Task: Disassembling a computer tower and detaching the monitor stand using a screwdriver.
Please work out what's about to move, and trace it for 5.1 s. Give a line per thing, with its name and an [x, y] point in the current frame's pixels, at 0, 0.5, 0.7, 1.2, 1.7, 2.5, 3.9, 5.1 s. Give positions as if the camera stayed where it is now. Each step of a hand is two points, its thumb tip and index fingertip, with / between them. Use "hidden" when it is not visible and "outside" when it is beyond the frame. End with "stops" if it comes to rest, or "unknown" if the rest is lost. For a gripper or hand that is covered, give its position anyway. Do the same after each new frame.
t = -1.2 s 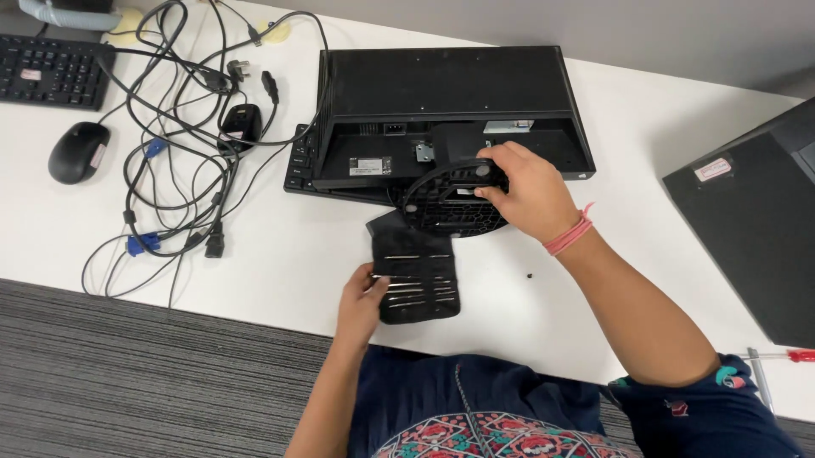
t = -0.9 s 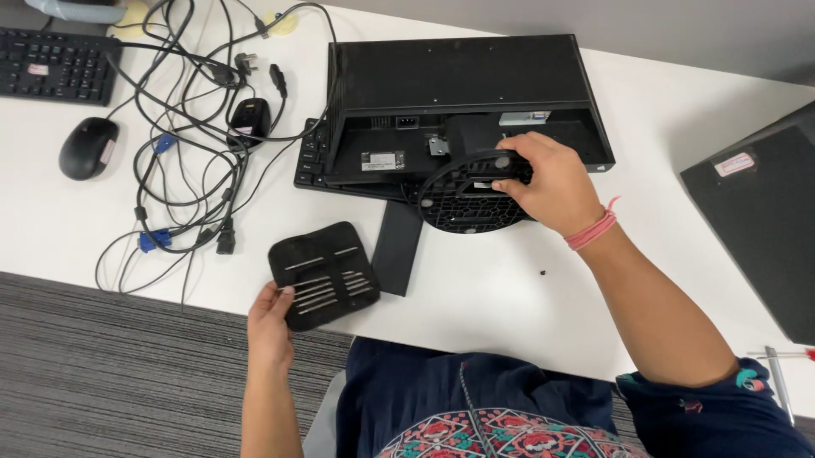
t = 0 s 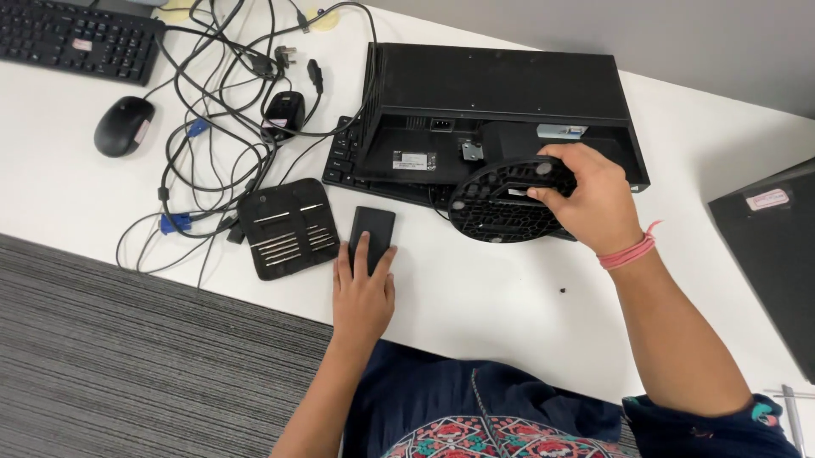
black monitor with round stand: [497, 125] [499, 121] [500, 130] [502, 135] [517, 126] [543, 82] [675, 204] [512, 45]
left hand: [392, 275]/[393, 247] [351, 139]/[350, 140] [366, 131]/[372, 144] [396, 155]/[370, 124] [479, 166]/[431, 103] [567, 131]/[484, 64] [539, 92]/[552, 88] outside
right hand: [530, 192]/[542, 157] [532, 194]/[546, 156] [544, 199]/[557, 157] [573, 202]/[609, 160] [674, 206]/[713, 182] [562, 215]/[595, 74] [805, 262]/outside [620, 125]/[627, 119]

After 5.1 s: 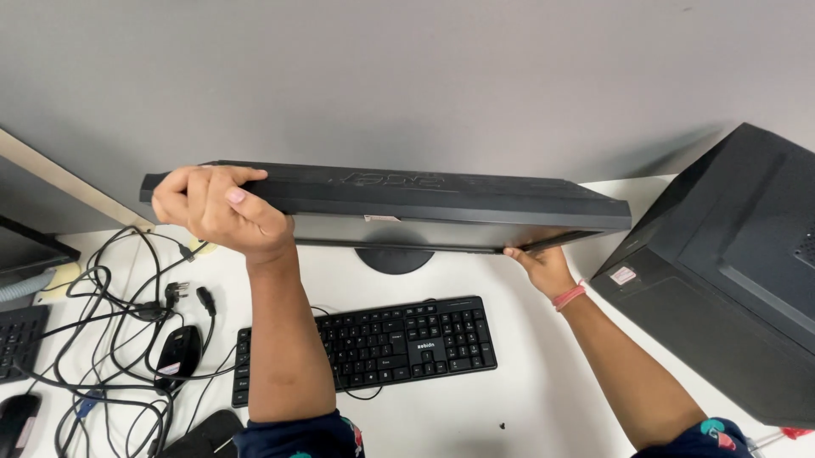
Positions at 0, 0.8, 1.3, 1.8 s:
black monitor with round stand: [392, 214] [391, 200] [397, 191] [397, 191]
left hand: [239, 182]/[264, 182] [250, 159]/[270, 158] [383, 358]/[360, 329] outside/[462, 416]
right hand: [510, 250]/[512, 243] [505, 242]/[510, 220] [567, 430]/[564, 397] outside/[672, 430]

